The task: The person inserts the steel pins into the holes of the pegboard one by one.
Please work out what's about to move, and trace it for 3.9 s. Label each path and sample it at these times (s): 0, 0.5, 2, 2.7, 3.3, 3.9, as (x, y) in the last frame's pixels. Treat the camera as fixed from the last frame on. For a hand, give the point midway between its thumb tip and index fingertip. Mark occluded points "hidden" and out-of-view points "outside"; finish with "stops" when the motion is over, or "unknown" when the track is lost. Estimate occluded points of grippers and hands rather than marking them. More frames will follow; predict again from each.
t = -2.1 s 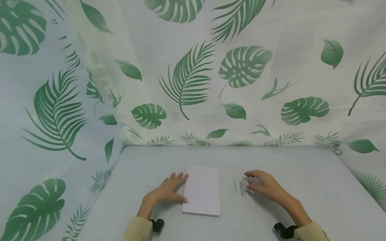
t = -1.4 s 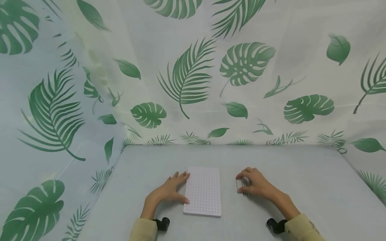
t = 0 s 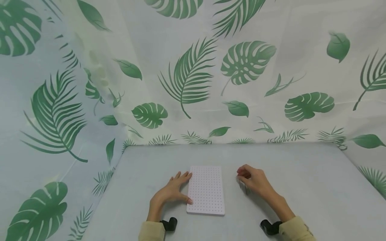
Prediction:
thin steel pin: (238, 178) (230, 173) (210, 172) stops
right hand: (245, 175) (237, 170) (218, 168) (216, 171) (225, 175) (245, 176)

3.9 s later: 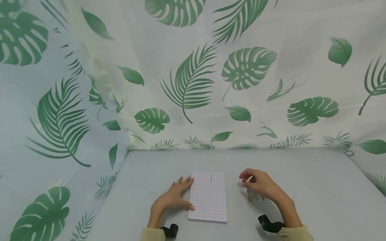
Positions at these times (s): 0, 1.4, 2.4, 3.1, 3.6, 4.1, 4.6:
right hand: (248, 182) (254, 191) (257, 185) (255, 183) stops

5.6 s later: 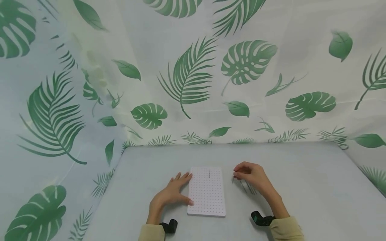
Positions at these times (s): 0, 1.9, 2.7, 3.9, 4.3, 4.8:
thin steel pin: (233, 177) (211, 175) stops
right hand: (241, 172) (219, 171) (217, 175) (242, 185) (249, 185) (249, 185)

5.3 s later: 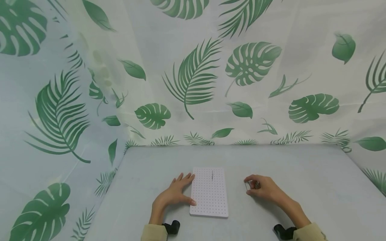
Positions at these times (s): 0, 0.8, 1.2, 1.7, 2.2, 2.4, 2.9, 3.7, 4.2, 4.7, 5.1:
thin steel pin: (246, 186) (243, 183) (238, 179) (231, 179) (223, 179) (221, 178) (216, 178) (213, 179) stops
right hand: (251, 187) (249, 181) (243, 177) (237, 178) (231, 176) (229, 175) (224, 175) (220, 177) (221, 179) (231, 179) (238, 178)

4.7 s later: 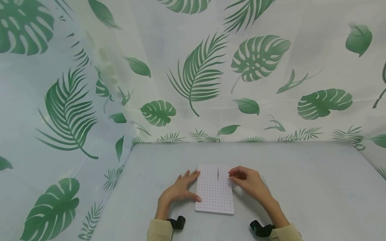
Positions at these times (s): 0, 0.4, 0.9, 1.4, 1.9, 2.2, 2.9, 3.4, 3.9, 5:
thin steel pin: hidden hidden hidden (264, 185) (264, 185) (264, 185) (264, 184) (267, 183) (269, 181) (266, 177)
right hand: (236, 177) (244, 175) (255, 174) (265, 177) (267, 186) (266, 186) (270, 184) (273, 182) (275, 181) (272, 175)

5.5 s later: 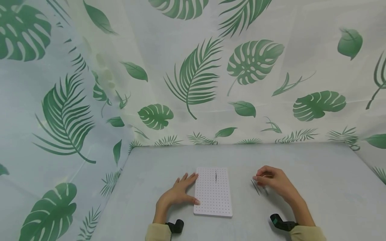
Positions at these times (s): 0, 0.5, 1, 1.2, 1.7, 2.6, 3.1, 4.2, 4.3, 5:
thin steel pin: (254, 179) (244, 179) (233, 177) (228, 178) (220, 180) (217, 181) stops
right hand: (261, 176) (250, 175) (240, 174) (236, 175) (228, 177) (223, 179) (223, 181) (252, 186) (255, 187) (263, 186)

